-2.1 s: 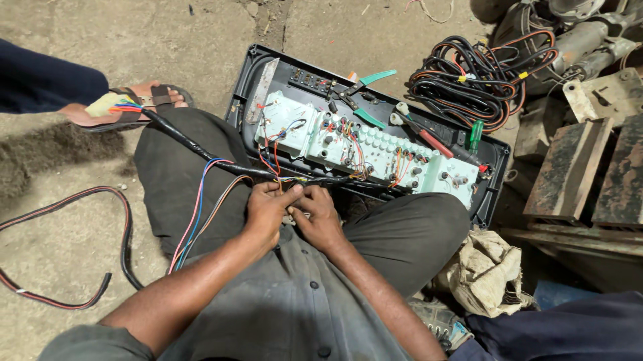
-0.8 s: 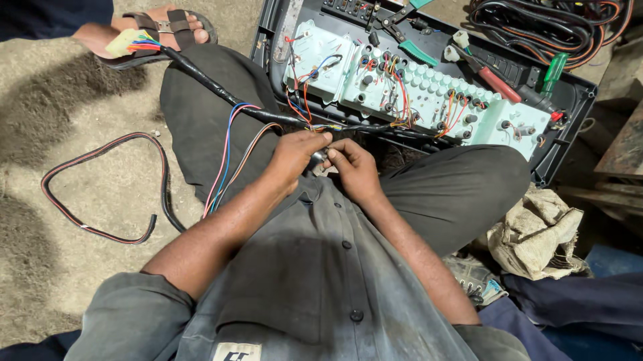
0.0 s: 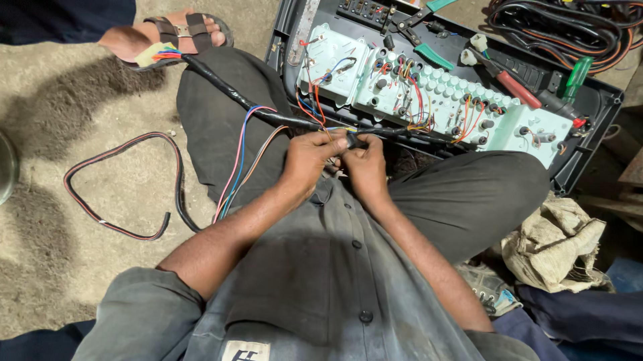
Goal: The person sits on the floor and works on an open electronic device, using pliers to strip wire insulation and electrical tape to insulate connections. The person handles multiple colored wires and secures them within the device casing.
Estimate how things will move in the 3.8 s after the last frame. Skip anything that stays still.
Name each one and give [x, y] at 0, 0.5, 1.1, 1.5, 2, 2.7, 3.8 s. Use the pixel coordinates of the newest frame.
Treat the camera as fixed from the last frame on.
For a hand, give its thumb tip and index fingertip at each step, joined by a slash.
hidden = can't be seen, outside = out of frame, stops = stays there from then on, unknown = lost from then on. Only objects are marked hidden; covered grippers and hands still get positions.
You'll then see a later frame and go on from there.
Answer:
black electrical tape roll: [352, 141] [337, 156] [349, 148] [348, 142] [331, 165] [344, 144] hidden
black wiring harness with colored wires: [296, 122] [295, 124] [294, 122] [294, 122] [293, 121] [294, 121] [312, 101]
left hand: [343, 142]/[347, 138] [347, 141]/[347, 148] [335, 141]/[335, 150] [340, 139]/[338, 147] [340, 134]/[336, 147] [333, 139]/[335, 132] [356, 133]/[350, 133]
right hand: [344, 150]/[355, 139] [341, 157]/[348, 130] [339, 148]/[340, 143] [342, 163]/[352, 129] [339, 156]/[345, 145] [334, 154]/[345, 135] [335, 106]/[335, 106]

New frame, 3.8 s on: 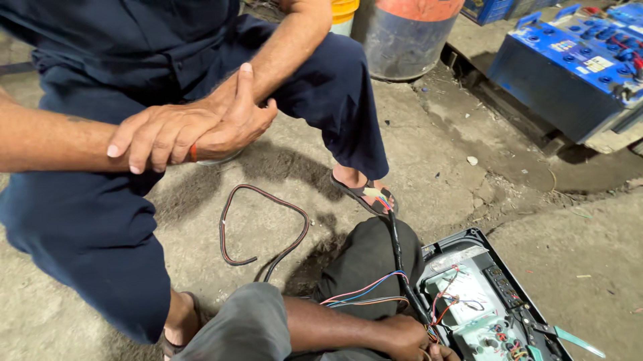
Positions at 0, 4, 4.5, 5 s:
left hand: [428, 359]/[420, 353] [439, 343]/[446, 341] [434, 347]/[446, 342] [432, 338]/[426, 333]

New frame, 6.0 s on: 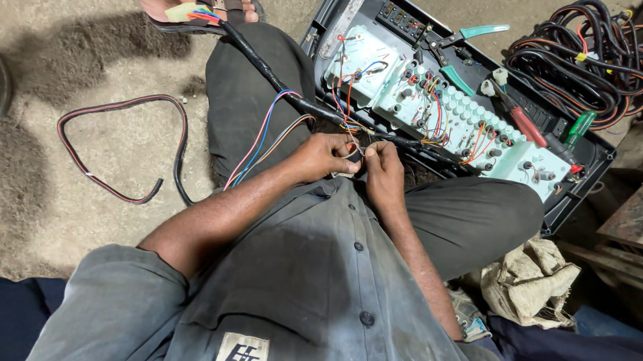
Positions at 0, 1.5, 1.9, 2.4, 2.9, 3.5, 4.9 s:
black electrical tape roll: [355, 152] [354, 144] [355, 140] [337, 156] [355, 140] [359, 150] [361, 150]
left hand: [354, 170]/[340, 167] [346, 151]/[343, 160] [354, 143]/[346, 139] [339, 164]/[339, 152] [346, 150]/[346, 142] [344, 152]/[353, 147] [345, 140]/[348, 141]
right hand: [370, 149]/[369, 153] [354, 160]/[359, 160] [344, 166]/[347, 163] [348, 159]/[350, 162] [345, 164]/[352, 159] [354, 163]/[355, 158] [361, 152]/[360, 144]

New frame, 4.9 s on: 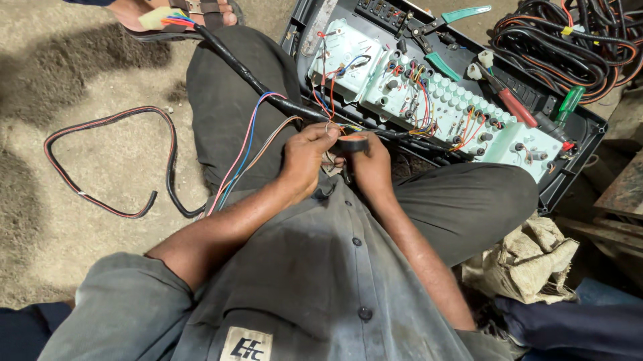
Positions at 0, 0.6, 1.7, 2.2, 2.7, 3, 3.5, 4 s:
black electrical tape roll: [352, 144] [329, 170] [333, 172] [353, 148] [329, 172] [361, 152] [346, 149] [348, 139]
left hand: [335, 136]/[338, 137] [345, 148]/[331, 150] [347, 148]/[339, 154] [351, 152]/[347, 151] [342, 153]/[333, 158] [344, 145]/[344, 151] [346, 150]/[348, 141] [338, 139]/[341, 134]
right hand: [352, 146]/[350, 139] [346, 164]/[355, 154] [341, 170]/[346, 159] [354, 151]/[360, 136] [343, 170]/[351, 155] [357, 147]/[353, 147] [346, 169]/[359, 146] [337, 171]/[347, 154]

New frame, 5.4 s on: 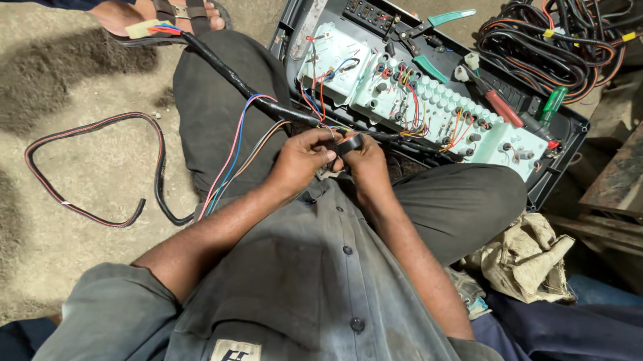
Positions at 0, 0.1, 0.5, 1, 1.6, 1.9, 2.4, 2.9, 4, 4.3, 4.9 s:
black electrical tape roll: [348, 145] [349, 145] [339, 148] [328, 151] [325, 102] [323, 68] [320, 9] hidden [332, 14] stops
black wiring harness with colored wires: [296, 116] [295, 117] [296, 117] [294, 118] [294, 118] [295, 119] [294, 121] [294, 128] [291, 128] [286, 128] [273, 124]
left hand: [336, 156]/[344, 136] [337, 156]/[344, 134] [329, 160]/[336, 131] [341, 163]/[333, 135] [337, 139]/[332, 142] [346, 154]/[335, 153] [343, 30]/[329, 5] unknown
right hand: [340, 146]/[340, 139] [342, 147]/[342, 137] [337, 142]/[343, 132] [337, 135]/[338, 140] [336, 134]/[337, 136] [341, 135]/[342, 139] [336, 159]/[334, 159] [338, 172]/[350, 166] [354, 181]/[345, 169] [346, 174]/[348, 164] [336, 175]/[342, 164]

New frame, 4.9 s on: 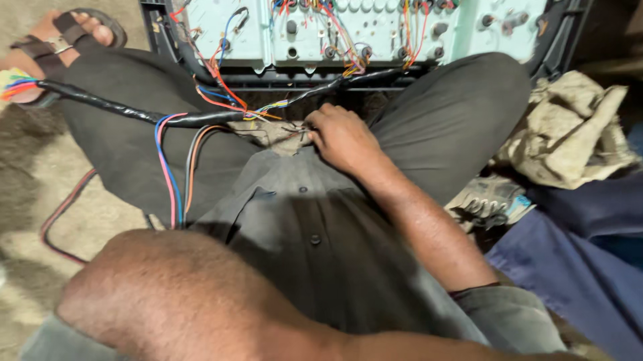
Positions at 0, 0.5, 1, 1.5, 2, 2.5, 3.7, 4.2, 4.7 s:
black wiring harness with colored wires: [211, 118] [203, 110] [203, 110] [203, 110] [197, 110] [212, 122] [217, 113] [192, 122] [218, 112]
right hand: [307, 136]/[308, 121] [454, 181]/[452, 175] [360, 189]/[357, 183] [377, 143]/[375, 133] [419, 135]/[420, 121] [561, 114]/[551, 105] [220, 162]/[235, 169] [194, 146]/[211, 147] [211, 92]/[216, 93]

